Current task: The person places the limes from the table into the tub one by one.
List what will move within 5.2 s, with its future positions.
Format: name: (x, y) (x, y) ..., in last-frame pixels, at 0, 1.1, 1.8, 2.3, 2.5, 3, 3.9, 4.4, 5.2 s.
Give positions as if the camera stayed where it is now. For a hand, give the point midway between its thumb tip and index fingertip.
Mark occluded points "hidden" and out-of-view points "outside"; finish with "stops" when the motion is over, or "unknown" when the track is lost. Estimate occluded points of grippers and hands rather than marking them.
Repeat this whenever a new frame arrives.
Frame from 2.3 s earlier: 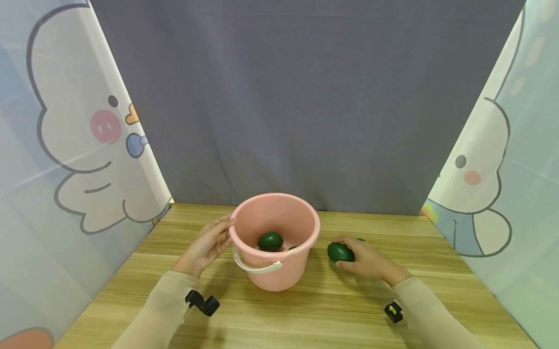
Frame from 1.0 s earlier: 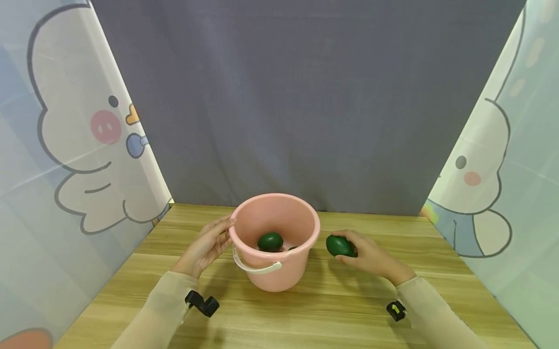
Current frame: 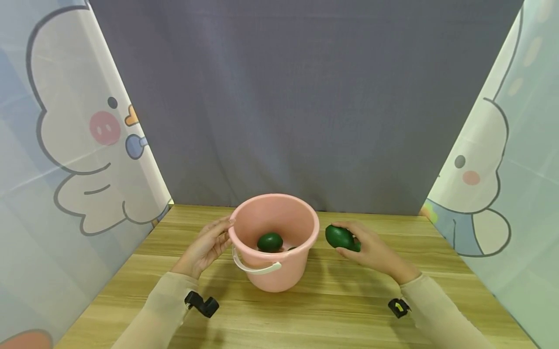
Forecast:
dark green lime: (340, 237) (341, 226) (338, 221) (335, 218) (333, 218) (325, 214) (310, 212) (304, 212) (296, 212)
right hand: (337, 242) (340, 231) (337, 228) (334, 223) (332, 223) (324, 219) (308, 218) (300, 217) (291, 216)

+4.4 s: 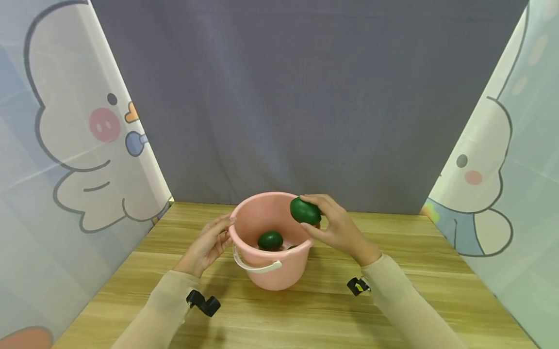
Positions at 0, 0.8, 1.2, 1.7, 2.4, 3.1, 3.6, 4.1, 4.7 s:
dark green lime: (306, 211) (298, 211) (275, 247) stops
right hand: (301, 216) (292, 215) (296, 217) (306, 220) (317, 221) (331, 226) (340, 231) (347, 238) (352, 242)

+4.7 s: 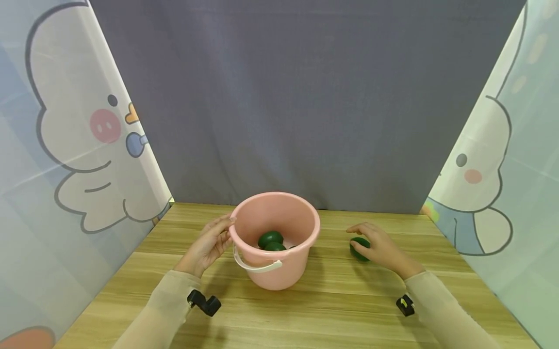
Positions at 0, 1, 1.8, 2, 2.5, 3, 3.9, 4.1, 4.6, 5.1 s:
right hand: (352, 241) (355, 246) (357, 249) (357, 249) (356, 250) (357, 251) (358, 249) (359, 248) (359, 244) (357, 242)

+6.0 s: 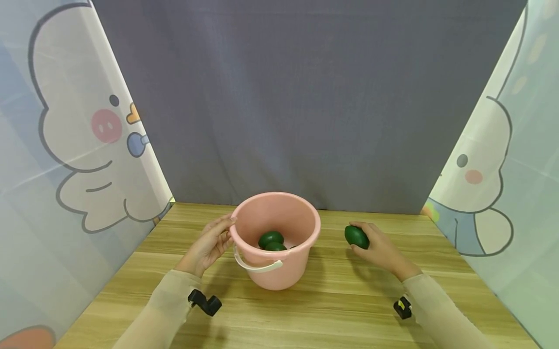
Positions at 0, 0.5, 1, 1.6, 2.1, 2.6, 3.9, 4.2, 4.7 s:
dark green lime: (356, 237) (354, 233) (352, 230) (350, 227) (348, 223) (347, 219) (337, 214) (334, 212) (327, 208)
right hand: (354, 238) (351, 234) (349, 231) (347, 229) (345, 225) (344, 221) (334, 216) (331, 215) (323, 212)

